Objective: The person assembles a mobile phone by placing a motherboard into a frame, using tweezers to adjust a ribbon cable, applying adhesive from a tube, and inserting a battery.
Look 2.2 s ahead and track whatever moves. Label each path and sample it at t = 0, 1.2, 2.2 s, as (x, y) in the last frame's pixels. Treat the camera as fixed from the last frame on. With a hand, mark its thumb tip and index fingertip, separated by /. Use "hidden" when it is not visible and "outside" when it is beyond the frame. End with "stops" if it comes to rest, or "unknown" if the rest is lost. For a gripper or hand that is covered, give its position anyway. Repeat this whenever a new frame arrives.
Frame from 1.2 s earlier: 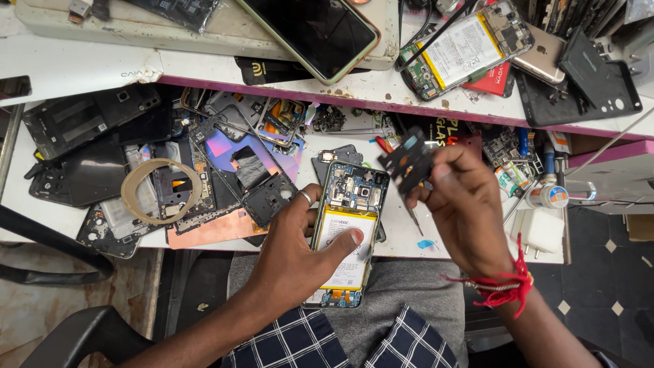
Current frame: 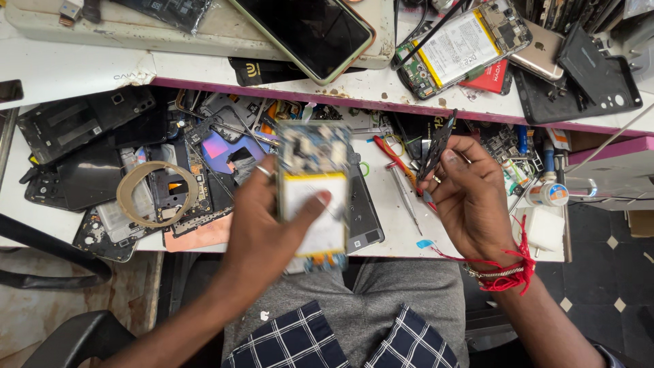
opened phone with yellow-edged white battery: (313, 199) (329, 231) (340, 234)
small black motherboard cover plate: (437, 146) (375, 181) (352, 192)
left hand: (326, 197)/(311, 173) (339, 228)/(330, 206) (348, 233)/(331, 205)
right hand: (448, 153)/(440, 143) (406, 181)/(401, 170) (384, 193)/(386, 177)

